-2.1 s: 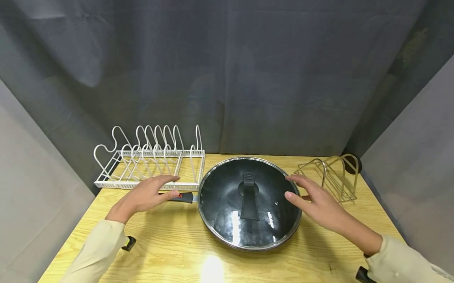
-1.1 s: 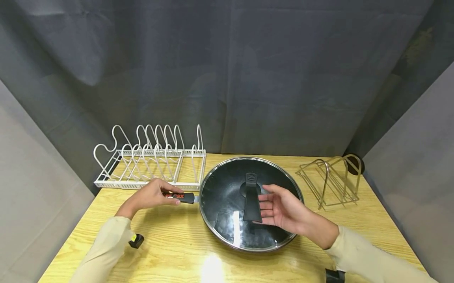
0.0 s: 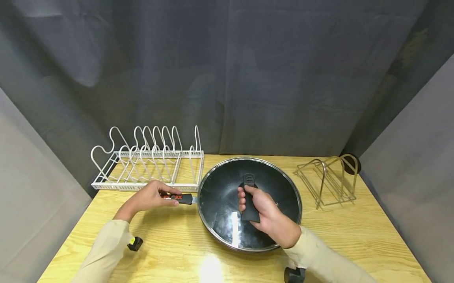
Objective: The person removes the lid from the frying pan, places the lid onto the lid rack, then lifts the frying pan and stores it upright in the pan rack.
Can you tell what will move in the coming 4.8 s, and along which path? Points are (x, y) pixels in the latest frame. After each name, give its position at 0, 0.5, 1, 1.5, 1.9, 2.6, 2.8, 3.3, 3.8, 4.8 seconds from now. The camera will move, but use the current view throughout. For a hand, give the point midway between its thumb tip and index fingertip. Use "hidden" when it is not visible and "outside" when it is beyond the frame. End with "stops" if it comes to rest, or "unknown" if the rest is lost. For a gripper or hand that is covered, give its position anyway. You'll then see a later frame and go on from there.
glass lid with black handle: (250, 202) (250, 202) (250, 200) (254, 199) (269, 199) (299, 195) (311, 193) (336, 189) (360, 188) (413, 200)
left hand: (188, 198) (188, 198) (188, 198) (189, 198) (188, 199) (188, 198) (188, 198) (188, 198) (188, 198) (199, 186)
right hand: (248, 186) (247, 187) (251, 187) (261, 191) (277, 193) (304, 195) (313, 195) (330, 191) (344, 192) (385, 202)

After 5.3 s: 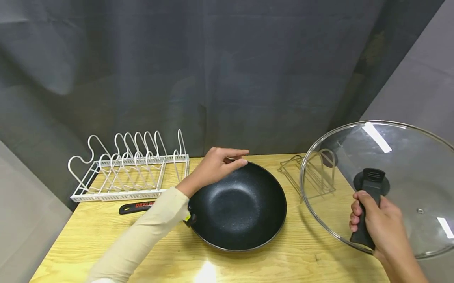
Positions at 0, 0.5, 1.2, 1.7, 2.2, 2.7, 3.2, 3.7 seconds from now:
glass lid with black handle: (383, 188) (383, 189) (387, 195) (386, 196) (392, 198) (398, 187) (393, 171) (369, 163)
left hand: (254, 158) (291, 151) (304, 154) stops
right hand: (358, 192) (358, 195) (355, 199) (354, 200) (357, 202) (356, 195) (348, 188) (333, 184)

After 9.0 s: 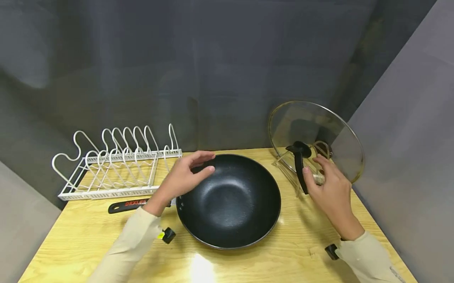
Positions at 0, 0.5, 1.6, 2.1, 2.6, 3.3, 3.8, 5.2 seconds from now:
black frying pan: (228, 202) (228, 202) (229, 202) (229, 198) (230, 196) (231, 192) (230, 189) (229, 184)
left hand: (222, 161) (182, 185) (171, 197) (172, 198) (172, 201) (175, 205) (178, 211) (194, 233)
right hand: (312, 164) (287, 173) (281, 183) (279, 178) (276, 173) (273, 165) (270, 160) (252, 147)

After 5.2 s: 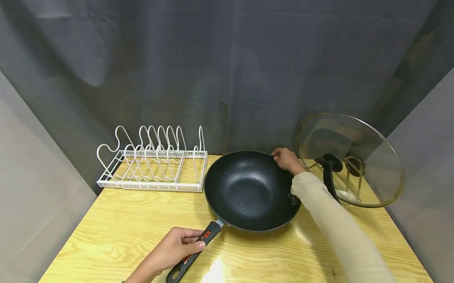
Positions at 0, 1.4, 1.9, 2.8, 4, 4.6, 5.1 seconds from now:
black frying pan: (252, 191) (253, 184) (254, 184) stops
left hand: (213, 236) (257, 248) (260, 259) (261, 279) (270, 273) (270, 276) (270, 276)
right hand: (279, 156) (262, 146) (263, 144) (261, 229) (249, 219) stops

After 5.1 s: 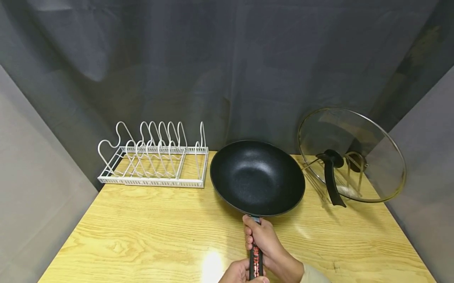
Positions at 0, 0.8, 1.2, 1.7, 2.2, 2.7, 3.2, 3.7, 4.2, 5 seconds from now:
black frying pan: (258, 178) (256, 167) (257, 157) (254, 145) (243, 131) (232, 121) (218, 109) (203, 102) (191, 98) (179, 87)
left hand: (271, 273) (271, 270) (269, 266) (263, 261) (251, 254) (240, 251) (232, 241) (219, 232) (212, 223) (204, 213)
right hand: (251, 218) (250, 211) (248, 202) (243, 192) (234, 183) (225, 178) (218, 173) (202, 164) (195, 160) (188, 151)

